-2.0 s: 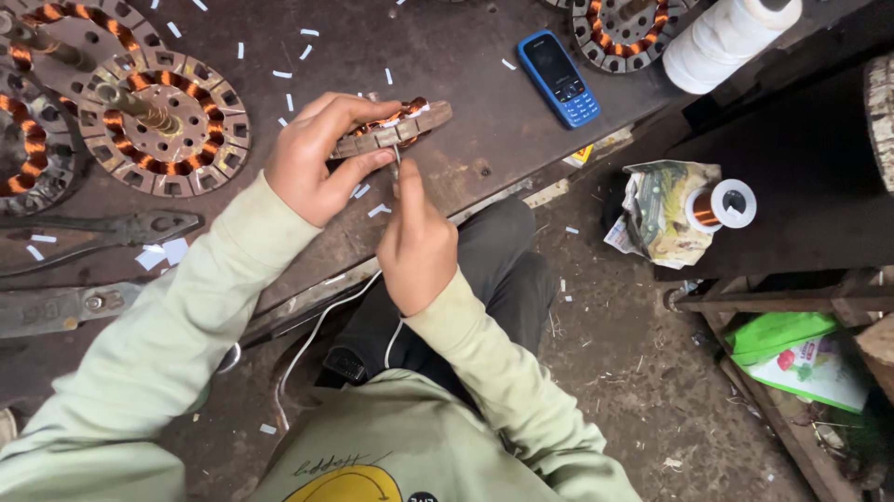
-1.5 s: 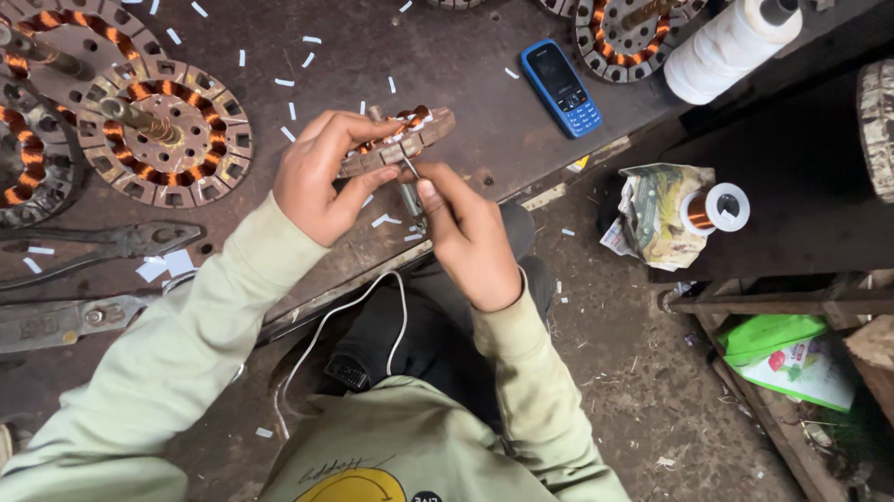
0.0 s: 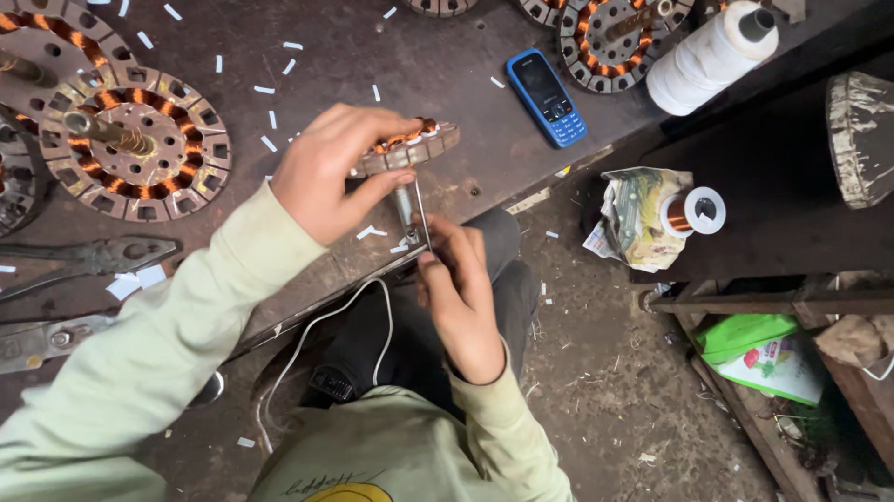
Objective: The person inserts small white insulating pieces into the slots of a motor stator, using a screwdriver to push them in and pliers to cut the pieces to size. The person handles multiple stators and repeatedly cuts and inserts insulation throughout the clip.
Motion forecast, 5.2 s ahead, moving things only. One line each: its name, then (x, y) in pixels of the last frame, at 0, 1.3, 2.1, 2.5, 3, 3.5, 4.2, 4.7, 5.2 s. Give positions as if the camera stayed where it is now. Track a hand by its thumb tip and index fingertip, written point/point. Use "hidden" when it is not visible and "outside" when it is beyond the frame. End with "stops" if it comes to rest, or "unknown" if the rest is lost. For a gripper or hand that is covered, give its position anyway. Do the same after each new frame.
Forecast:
copper-wound motor stator with shaft: (402, 149) (401, 163) (402, 157) (402, 160) (407, 167) (417, 167) stops
blue-handled screwdriver: (427, 244) (497, 222) (496, 187) (532, 200) (524, 183) (520, 174) (479, 211) (462, 232) (466, 228)
left hand: (410, 176)/(408, 123) (416, 175)/(403, 139) (414, 173)/(396, 136) (417, 175)/(399, 130) (419, 175)/(415, 141) (422, 187)/(416, 138) (416, 177)/(408, 137) (412, 174)/(404, 140) (412, 179)/(398, 140)
right hand: (424, 254)/(416, 218) (491, 220)/(513, 216) (489, 171)/(516, 165) (527, 188)/(565, 181) (521, 171)/(554, 164) (508, 159)/(542, 148) (485, 222)/(500, 200) (462, 265)/(483, 237) (475, 259)/(490, 234)

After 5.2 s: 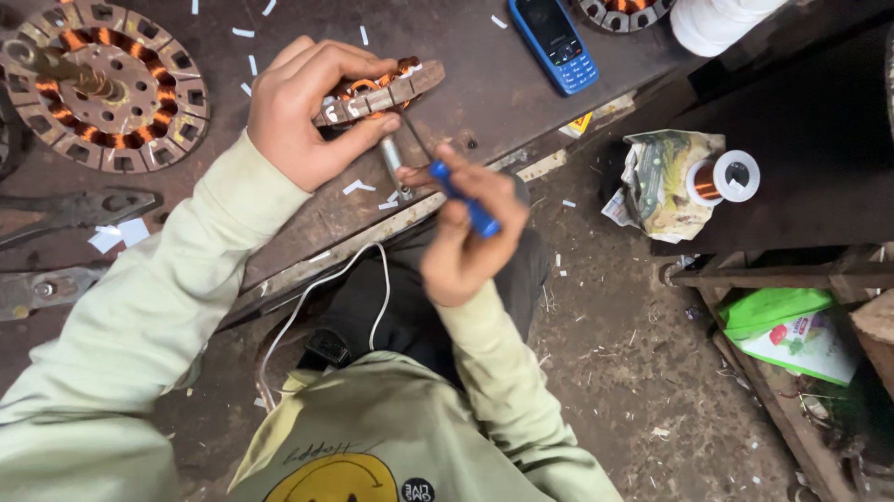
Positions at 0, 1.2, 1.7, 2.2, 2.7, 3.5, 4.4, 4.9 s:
copper-wound motor stator with shaft: (380, 95) (374, 97) (375, 100) (367, 44) stops
blue-handled screwdriver: (440, 172) (439, 142) (483, 204) (338, 159) (327, 139) stops
large metal scissors: (45, 290) (45, 290) (45, 290) (45, 290) (119, 318) (122, 318) (175, 313) (182, 296)
left hand: (392, 125)/(374, 79) (380, 134)/(361, 86) (376, 148)/(363, 84) (82, 200)/(67, 168) (109, 248)/(138, 221) (110, 228)/(114, 205) (16, 242)/(17, 222) outside
right hand: (453, 209)/(472, 183) (456, 162)/(466, 140) (512, 200)/(517, 187) (333, 195)/(325, 193) (163, 362)/(109, 320) (161, 403)/(93, 366) (211, 401)/(217, 373) (218, 385)/(229, 362)

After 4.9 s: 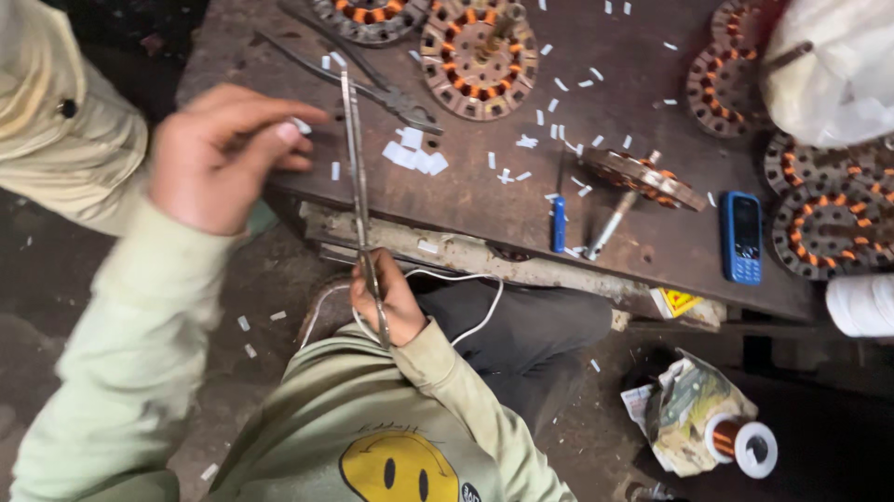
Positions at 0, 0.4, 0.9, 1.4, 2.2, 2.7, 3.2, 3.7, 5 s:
copper-wound motor stator with shaft: (641, 179) (641, 179) (641, 179) (641, 179) (641, 179) (641, 179) (641, 179) (640, 210) (643, 210)
large metal scissors: (360, 209) (356, 214) (358, 214) (358, 215) (383, 166) (357, 123) (387, 128) stops
small white insulation piece: (300, 127) (341, 155) (338, 156) (347, 162) (323, 123) (400, 167) (638, 231) (684, 231) (677, 226)
left hand: (300, 128)/(319, 112) (329, 158)/(329, 144) (329, 162)/(327, 147) (332, 167)/(332, 154) (309, 129)/(307, 110) (385, 165)/(383, 154) (604, 215)/(626, 190) (665, 225)/(687, 204) (663, 222)/(691, 199)
right hand: (352, 286)/(360, 278) (339, 291)/(366, 277) (341, 283)/(377, 289) (341, 289)/(364, 278) (376, 228)/(403, 210) (427, 200)/(441, 173) (641, 244)/(656, 237) (684, 252)/(698, 240) (672, 253)/(686, 234)

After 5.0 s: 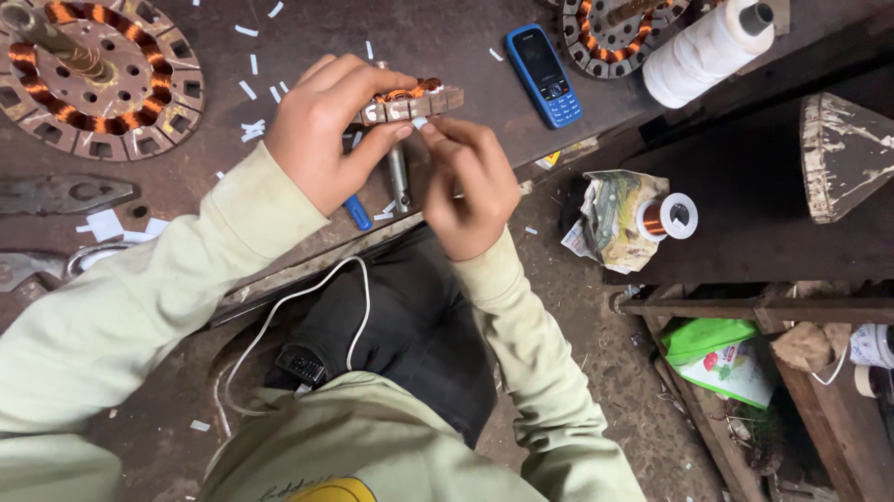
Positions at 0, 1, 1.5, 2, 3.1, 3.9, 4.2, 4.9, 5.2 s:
copper-wound motor stator with shaft: (395, 106) (393, 110) (387, 114) (386, 136) (391, 146) (392, 139) (385, 133) stops
blue-handled screwdriver: (352, 204) (352, 204) (352, 204) (352, 204) (352, 204) (352, 204) (352, 204) (362, 207) (563, 162)
left hand: (402, 129)/(406, 82) (393, 139)/(410, 88) (407, 144)/(393, 95) (400, 141)/(387, 98) (389, 144)/(379, 87) (391, 140)/(387, 86) (395, 135)/(391, 87) (405, 155)/(390, 97) (406, 149)/(386, 91)
right hand: (442, 152)/(431, 130) (417, 152)/(406, 126) (407, 146)/(439, 64) (400, 147)/(420, 86) (396, 151)/(417, 86) (400, 152)/(428, 89) (403, 133)/(426, 85) (369, 226)/(387, 217) (607, 166)/(598, 171)

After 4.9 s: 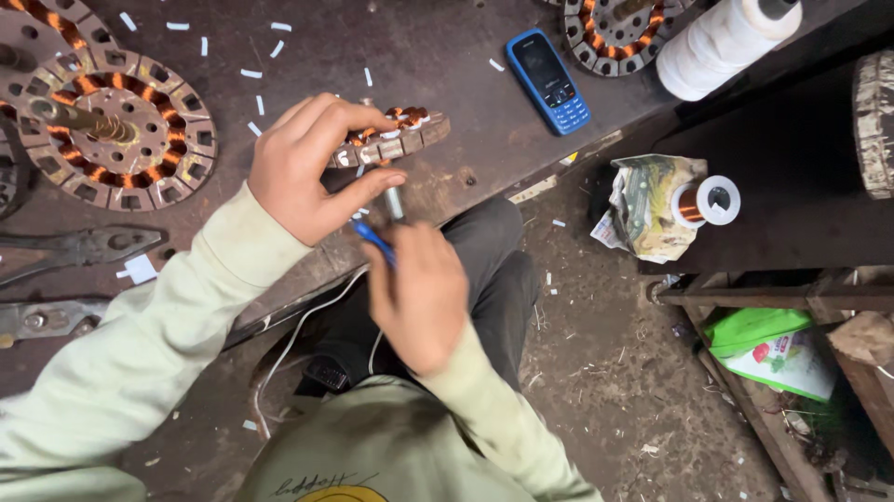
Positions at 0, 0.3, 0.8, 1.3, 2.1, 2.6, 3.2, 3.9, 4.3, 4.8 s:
blue-handled screwdriver: (363, 229) (558, 184) (491, 98) (481, 103) (436, 85) (480, 241) (427, 225) (413, 220) (417, 216) (447, 202)
left hand: (400, 177)/(379, 122) (401, 171)/(375, 115) (395, 175)/(376, 114) (375, 170)/(383, 114) (365, 177)/(392, 126) (399, 175)/(390, 117) stops
right hand: (370, 249)/(387, 239) (604, 192)/(596, 194) (536, 63)/(548, 80) (522, 77)/(541, 92) (439, 41)/(470, 45) (493, 255)/(519, 217) (431, 234)/(420, 226) (410, 226)/(405, 212) (415, 216)/(406, 208) (442, 192)/(442, 196)

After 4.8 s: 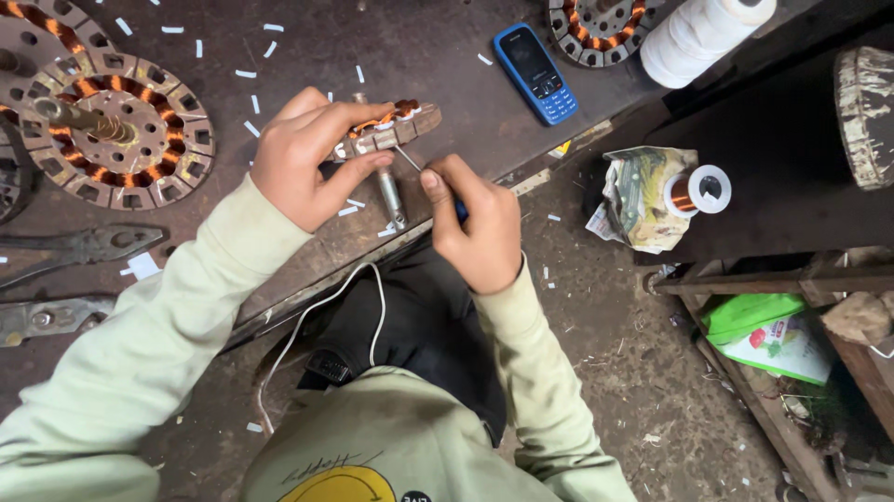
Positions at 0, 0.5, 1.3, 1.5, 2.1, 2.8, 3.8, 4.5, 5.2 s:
blue-handled screwdriver: (437, 185) (421, 190) (420, 196) (417, 195) (443, 219) (463, 179) (474, 166) (447, 144) (412, 200)
left hand: (384, 161)/(380, 107) (385, 157)/(357, 106) (387, 153)/(372, 112) (387, 155)/(369, 117) (382, 168)/(360, 113) (389, 170)/(373, 115) (392, 158)/(368, 120) (390, 158)/(366, 122) (378, 154)/(360, 113)
right hand: (431, 176)/(433, 180) (415, 184)/(415, 183) (423, 201)/(421, 195) (415, 196)/(413, 188) (442, 226)/(445, 202) (469, 183)/(505, 175) (491, 168)/(528, 159) (453, 132)/(490, 119) (401, 210)/(422, 196)

